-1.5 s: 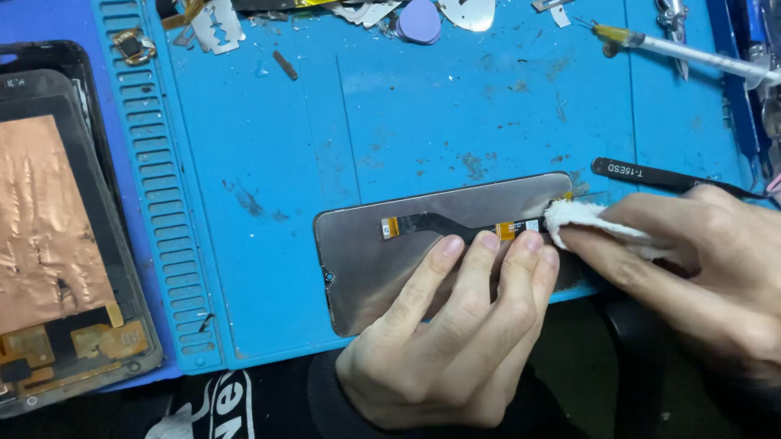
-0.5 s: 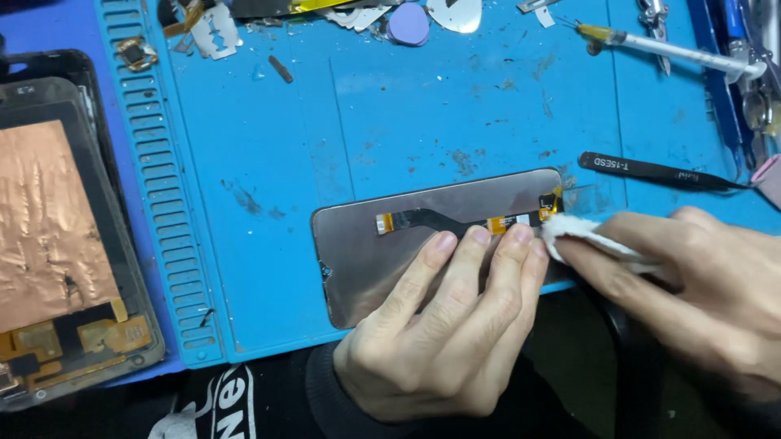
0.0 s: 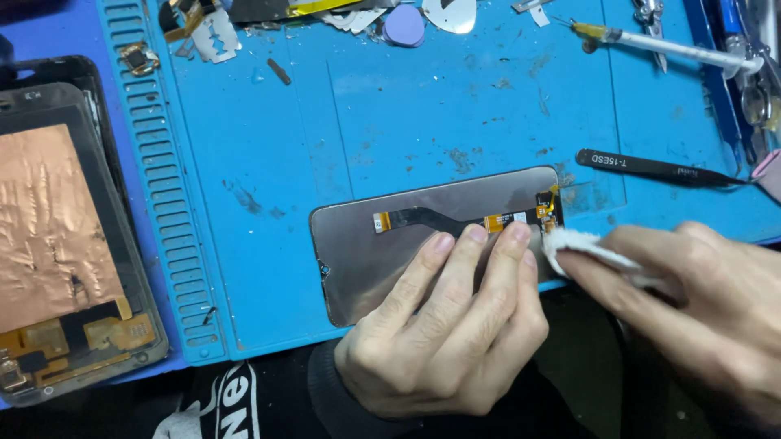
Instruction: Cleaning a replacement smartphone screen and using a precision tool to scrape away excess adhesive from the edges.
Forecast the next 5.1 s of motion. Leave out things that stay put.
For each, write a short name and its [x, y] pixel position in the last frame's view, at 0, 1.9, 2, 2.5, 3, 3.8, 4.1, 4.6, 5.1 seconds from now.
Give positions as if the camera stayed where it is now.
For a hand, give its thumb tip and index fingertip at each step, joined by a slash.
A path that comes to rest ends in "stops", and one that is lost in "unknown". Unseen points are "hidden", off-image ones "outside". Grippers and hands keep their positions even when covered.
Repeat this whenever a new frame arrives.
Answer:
white cleaning cloth: [583, 248] [555, 225] [557, 223] [541, 234] [500, 229] [548, 220] [527, 233] [481, 226] [443, 217]
left hand: [521, 254]/[522, 255] [466, 274]/[475, 256] [451, 266]/[461, 252] [444, 254]/[446, 273] [438, 260]/[437, 269] [436, 260]/[439, 272] [418, 275]/[432, 258] [380, 274]/[385, 255] [370, 278]/[377, 255]
right hand: [621, 296]/[561, 259] [599, 283]/[538, 238] [599, 281]/[538, 240] [581, 308]/[515, 247] [538, 274]/[492, 248] [565, 280]/[497, 240] [571, 290]/[505, 248] [536, 279]/[462, 241] [481, 249]/[424, 226]

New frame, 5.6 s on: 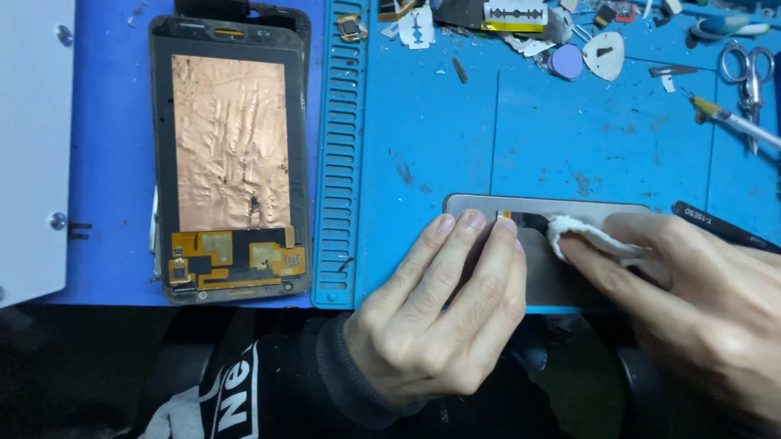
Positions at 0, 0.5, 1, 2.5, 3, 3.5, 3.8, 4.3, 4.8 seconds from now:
white cleaning cloth: [586, 234] [571, 228] [538, 223] [780, 218] [684, 249] outside [711, 251] outside outside
left hand: [501, 259]/[519, 241] [499, 263]/[511, 239] [500, 258]/[509, 236] [526, 246]/[552, 256] [519, 253]/[544, 230] [517, 250]/[544, 234] [521, 260]/[549, 232] [560, 331]/[552, 250] [645, 300]/[642, 204]
right hand: [638, 301]/[566, 244] [625, 286]/[557, 238] [583, 272]/[530, 234] [723, 293]/[723, 241] [634, 285]/[597, 249] [764, 284]/[714, 237] [600, 275]/[598, 249] unknown

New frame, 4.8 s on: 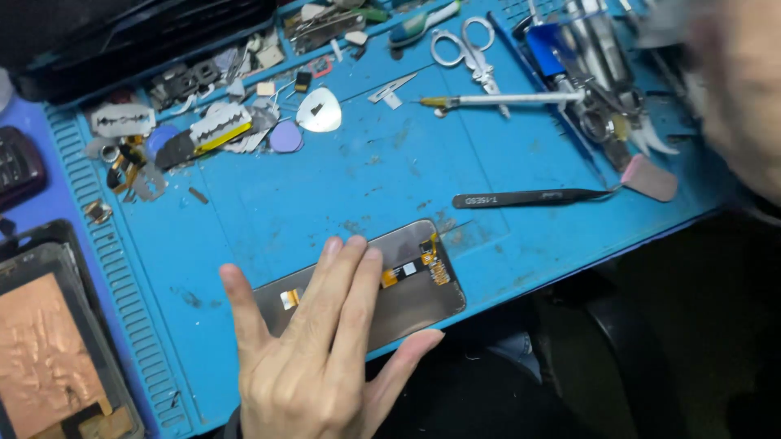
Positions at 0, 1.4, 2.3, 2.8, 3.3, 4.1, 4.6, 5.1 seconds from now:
white cleaning cloth: [665, 21] outside outside outside outside stops
thin syringe with yellow tip: [503, 99] [503, 99] [503, 99] [503, 99] [462, 57] [472, 82] stops
left hand: [433, 331]/[372, 257] [427, 314]/[380, 248] [421, 317]/[395, 262] [423, 315]/[397, 261] [424, 313]/[399, 261] [430, 303]/[405, 259] [435, 326]/[394, 248] [406, 303]/[383, 245]
right hand: [634, 76]/[620, 16] [679, 302]/[676, 315] outside [644, 28]/outside [669, 64]/[584, 47] [700, 43]/[720, 41] unknown

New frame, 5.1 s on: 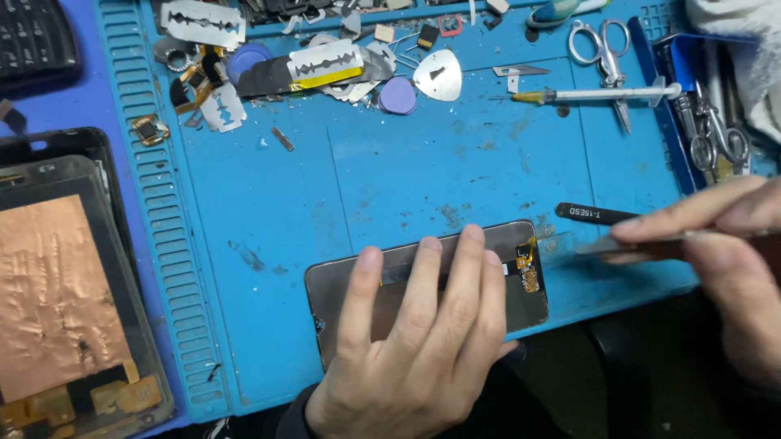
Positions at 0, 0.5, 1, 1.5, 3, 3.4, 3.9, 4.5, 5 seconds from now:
metal precision knife: [653, 246] [565, 240] [565, 244] [565, 255] [571, 242] [563, 238] [583, 237] [607, 241] [590, 247]
left hand: [517, 323]/[493, 254] [417, 288]/[514, 271] [486, 312]/[522, 265] [499, 319]/[525, 277] [511, 320]/[529, 274] [509, 324]/[530, 277] stops
right hand: [714, 232]/[717, 219] [592, 252]/[598, 237] [593, 264]/[601, 252] [615, 290]/[583, 275] [622, 253]/[593, 244] [598, 267]/[595, 235] [624, 255]/[635, 230] [637, 251]/[608, 253] [642, 251]/[604, 266]

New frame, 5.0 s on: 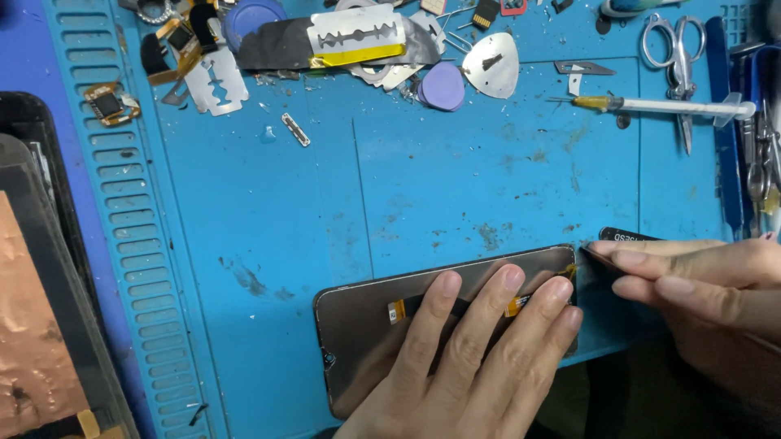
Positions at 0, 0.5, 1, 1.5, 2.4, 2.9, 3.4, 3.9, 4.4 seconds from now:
metal precision knife: [613, 265] [605, 266] [603, 263] [606, 264] [603, 263] [596, 262] [604, 264] stops
right hand: [671, 277]/[624, 287] [635, 290]/[645, 276] [645, 298]/[651, 274] [634, 281]/[648, 266] [632, 285]/[652, 260] [625, 269]/[638, 261] [633, 282]/[642, 254] [625, 270]/[632, 277] [629, 273]/[639, 260]

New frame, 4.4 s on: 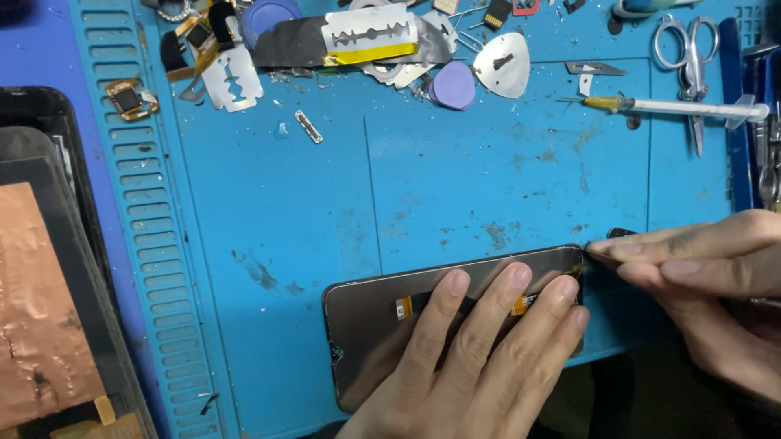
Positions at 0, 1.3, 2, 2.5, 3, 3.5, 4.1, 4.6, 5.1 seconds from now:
metal precision knife: [613, 260] [605, 256] [601, 259] [596, 257] [601, 252] [610, 262] stops
right hand: [639, 274]/[651, 261] [646, 274]/[646, 267] [636, 280]/[643, 278] [623, 265]/[634, 282] [630, 272]/[647, 262] [644, 283]/[655, 264] [641, 279]/[652, 263] [646, 280]/[662, 262] [651, 281]/[659, 256]

